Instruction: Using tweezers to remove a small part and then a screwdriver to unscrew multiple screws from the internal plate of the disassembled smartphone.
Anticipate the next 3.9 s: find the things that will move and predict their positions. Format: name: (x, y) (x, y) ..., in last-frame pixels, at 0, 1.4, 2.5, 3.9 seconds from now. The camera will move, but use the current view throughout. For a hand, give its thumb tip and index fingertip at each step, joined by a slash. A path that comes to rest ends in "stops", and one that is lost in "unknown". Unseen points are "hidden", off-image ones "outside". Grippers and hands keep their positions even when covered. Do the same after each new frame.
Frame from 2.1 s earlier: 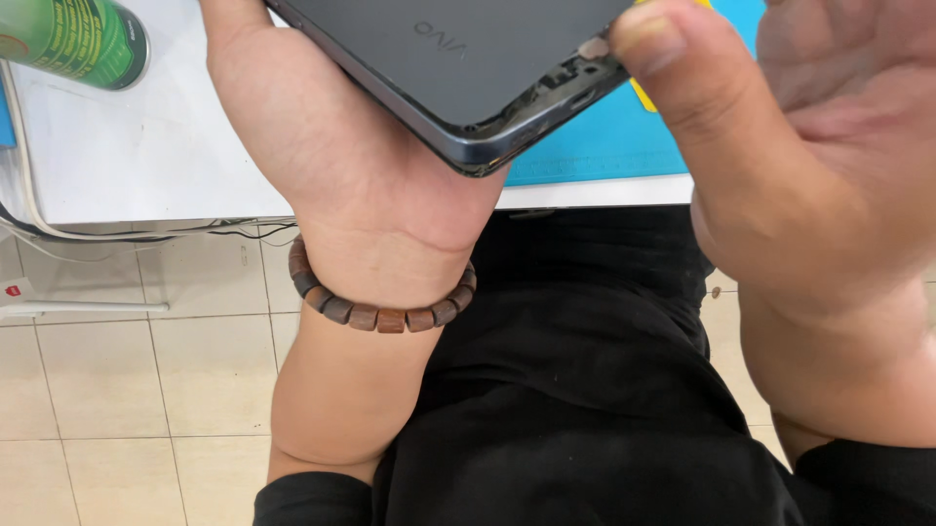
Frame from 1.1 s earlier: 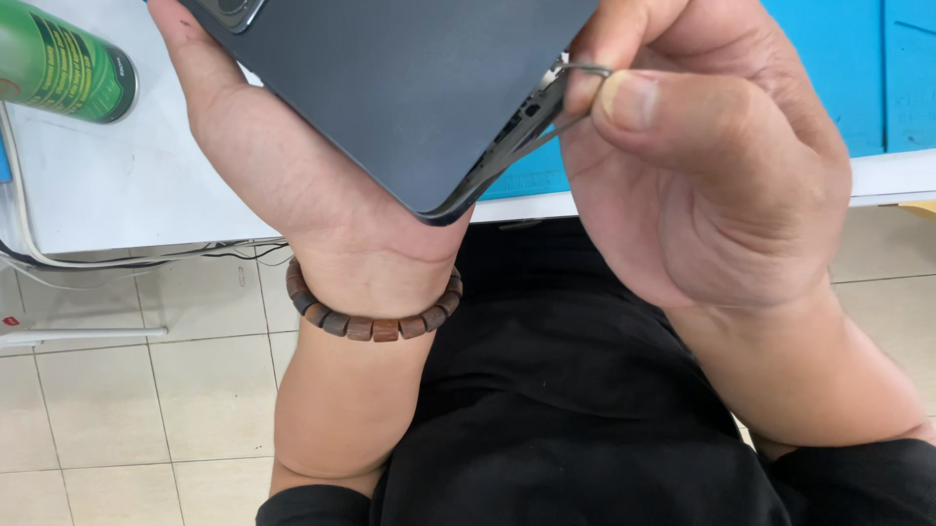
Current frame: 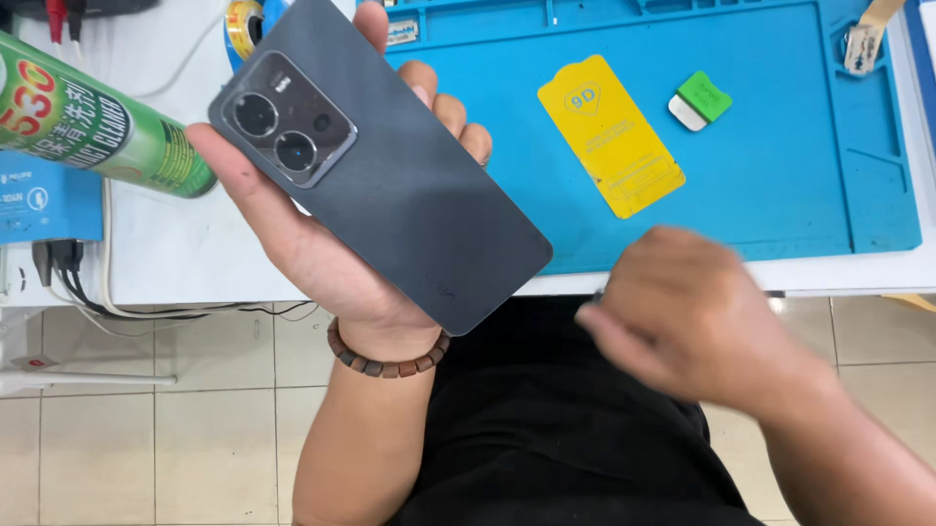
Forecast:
dark grey Vivo smartphone: (380, 168) (351, 225) (355, 205) (400, 230)
thin black adhesive strip: hidden (517, 290) (621, 335) (553, 372)
left hand: (201, 149)/(383, 26) (195, 338)/(229, 158) (193, 231)/(301, 115) (255, 252)/(355, 146)
right hand: (580, 317)/(632, 340) (501, 324)/(528, 300) (624, 326)/(627, 350) (575, 372)/(561, 365)

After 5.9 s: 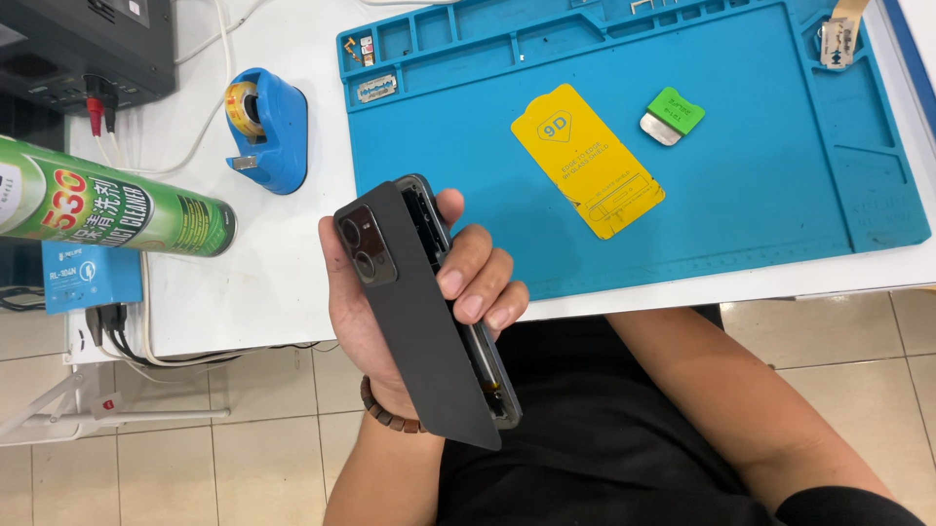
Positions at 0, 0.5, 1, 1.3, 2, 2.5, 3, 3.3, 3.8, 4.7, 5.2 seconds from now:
dark grey Vivo smartphone: (427, 311) (416, 305) (489, 334) (551, 342) (445, 265) (429, 207) (437, 198) (444, 200) (455, 208) stops
yellow 9D plastic card: (586, 161) (586, 161) (586, 161) (586, 161) (586, 161) (561, 136) (575, 144) (580, 147) (660, 68) (611, 36) (603, 131)
left hand: (330, 235)/(457, 211) (287, 320)/(387, 218) (402, 454)/(416, 318) (446, 439)/(487, 360) (449, 326)/(436, 310) (444, 283)/(427, 266) (450, 270)/(432, 251) (462, 270)/(441, 254) (474, 273)/(447, 257) (482, 277)/(455, 253) (478, 275)/(444, 251)
right hand: (471, 246)/(484, 265) (554, 383)/(533, 368) (584, 300)/(569, 271) (597, 282)/(572, 264) (574, 168)/(612, 73) (577, 197)/(594, 87) (587, 197)/(601, 98) (593, 207)/(622, 75) (626, 124)/(622, 99) (541, 143)/(552, 89) (534, 233)/(536, 193)

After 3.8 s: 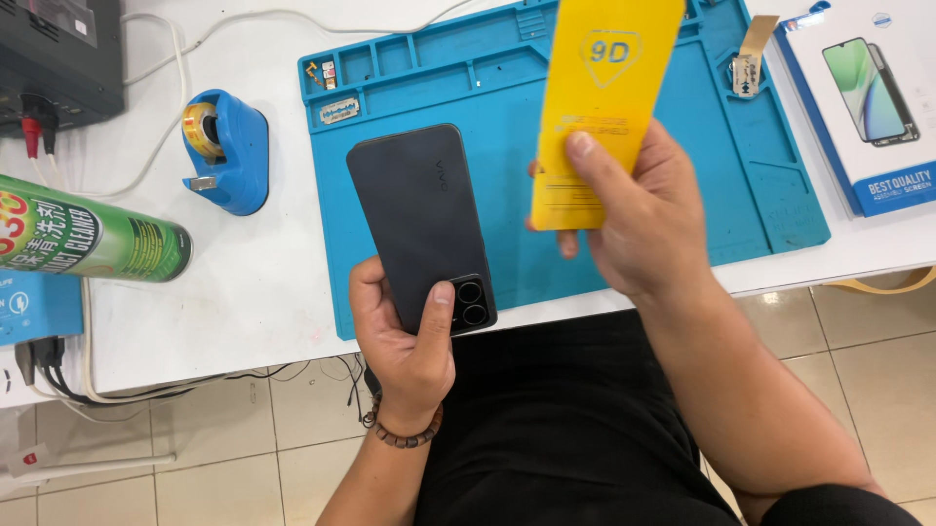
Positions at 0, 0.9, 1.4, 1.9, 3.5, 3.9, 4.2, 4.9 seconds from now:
dark grey Vivo smartphone: (421, 231) (427, 233) (421, 234) (412, 230) hidden (347, 214) (355, 218) (358, 213)
yellow 9D plastic card: (603, 105) (560, 74) (559, 157) (570, 169) (390, 176) (406, 164) (413, 201) (450, 179)
green contact cleaner spray can: (70, 234) (70, 234) (70, 234) (70, 234) (70, 234) outside (639, 57) (647, 265)
left hand: (442, 293)/(415, 278) (449, 296)/(423, 274) (446, 295)/(412, 272) (443, 292)/(406, 272) (385, 285)/(368, 340) (374, 268)/(364, 240) (372, 272)/(358, 239) (373, 271)/(354, 247)
right hand: (576, 153)/(571, 131) (502, 171)/(509, 121) (497, 254)/(498, 215) (480, 249)/(479, 242) (100, 312)/outside outside (775, 169)/outside (559, 320)/(496, 213)

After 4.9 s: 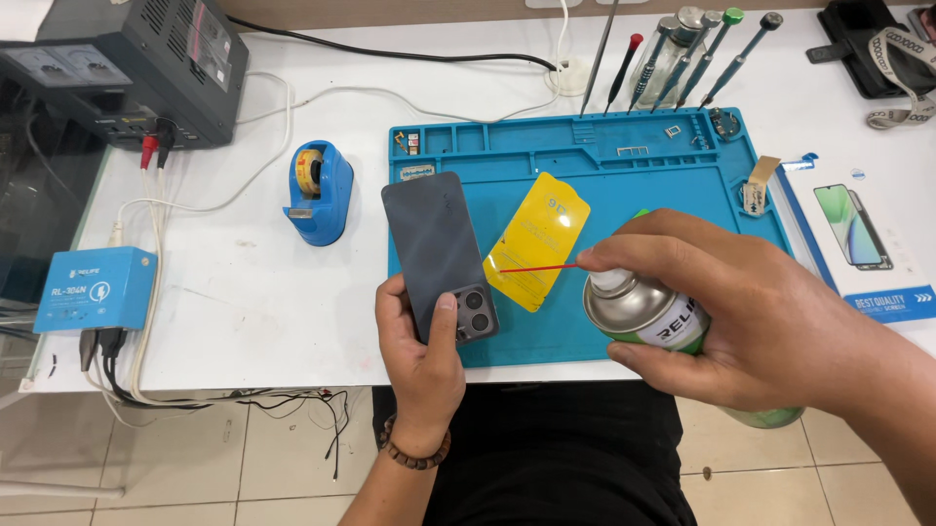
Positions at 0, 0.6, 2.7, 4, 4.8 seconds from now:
dark grey Vivo smartphone: (439, 259) (438, 260) (441, 257) (537, 268) (546, 267)
yellow 9D plastic card: (537, 241) (535, 243) (547, 242) (686, 295) (687, 279)
green contact cleaner spray can: (684, 333) (694, 310) (474, 61) stops
left hand: (445, 308)/(427, 287) (446, 308)/(427, 288) (456, 310)/(430, 290) (539, 311)/(522, 295) (562, 324)/(527, 286)
right hand: (623, 362)/(588, 270) (637, 335)/(621, 230) (597, 65)/(572, 64) (590, 324)/(584, 313) (594, 313)/(592, 304)

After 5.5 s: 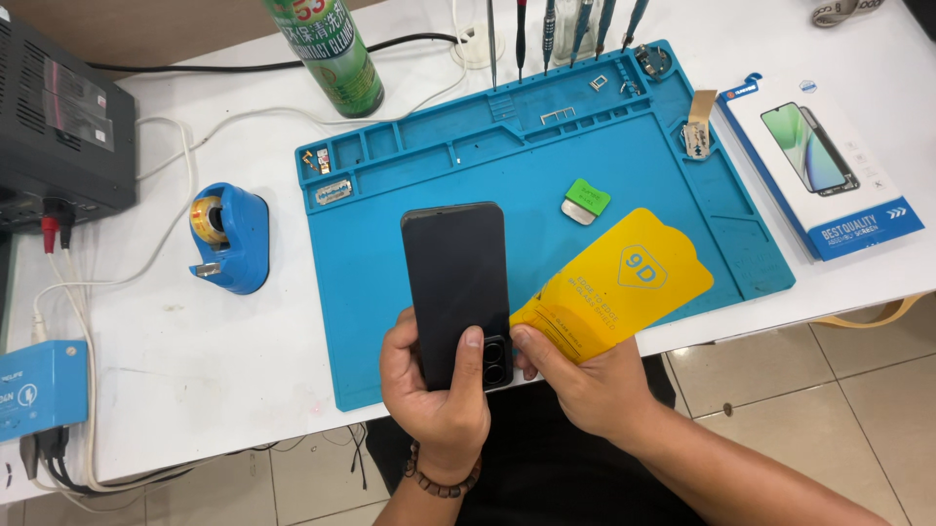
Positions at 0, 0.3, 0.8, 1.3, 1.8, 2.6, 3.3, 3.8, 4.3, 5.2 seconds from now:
dark grey Vivo smartphone: (458, 297) (456, 293) (451, 265) (443, 277) (424, 302) (409, 314) (405, 314) (397, 313) (412, 316) (412, 318)
yellow 9D plastic card: (611, 289) (614, 282) (598, 231) (593, 238) (559, 245) (529, 254) (531, 255) (532, 262) (545, 228) (539, 224)
left hand: (475, 341)/(443, 327) (464, 339)/(443, 325) (377, 337)/(415, 270) (405, 315)/(377, 251) (394, 322)/(419, 244) (364, 314)/(426, 268) (359, 312)/(417, 266) (351, 311)/(408, 267) (364, 318)/(437, 273) (365, 316)/(432, 274)
right hand: (519, 337)/(519, 351) (520, 332)/(517, 347) (514, 298)/(509, 285) (505, 306)/(502, 287) (493, 320)/(475, 298) (473, 327)/(454, 307) (474, 333)/(455, 315) (478, 340)/(470, 345) (472, 306)/(465, 311) (468, 308)/(452, 299)

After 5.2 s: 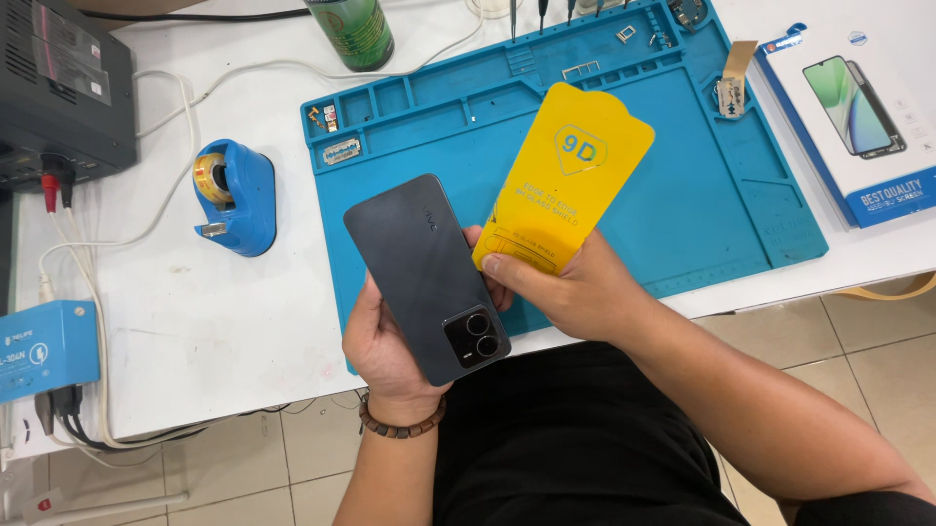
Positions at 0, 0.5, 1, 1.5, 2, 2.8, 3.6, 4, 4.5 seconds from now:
yellow 9D plastic card: (563, 181) (567, 223) (562, 222) (559, 235) (543, 251) (545, 227) (546, 244) (549, 250) (551, 250)
left hand: (378, 277)/(448, 234) (379, 270)/(458, 234) (363, 270)/(437, 227) (363, 268)/(440, 228) (369, 270)/(448, 234) (375, 279)/(444, 233) (366, 278)/(435, 232) (361, 282)/(429, 233) (355, 284)/(419, 233)
right hand: (486, 269)/(468, 261) (498, 305)/(493, 311) (494, 300)/(476, 287) (494, 292)/(474, 266) (495, 286)/(471, 253) (494, 303)/(475, 297) (497, 320)/(494, 340) (499, 321)/(497, 343) (501, 324)/(500, 346)

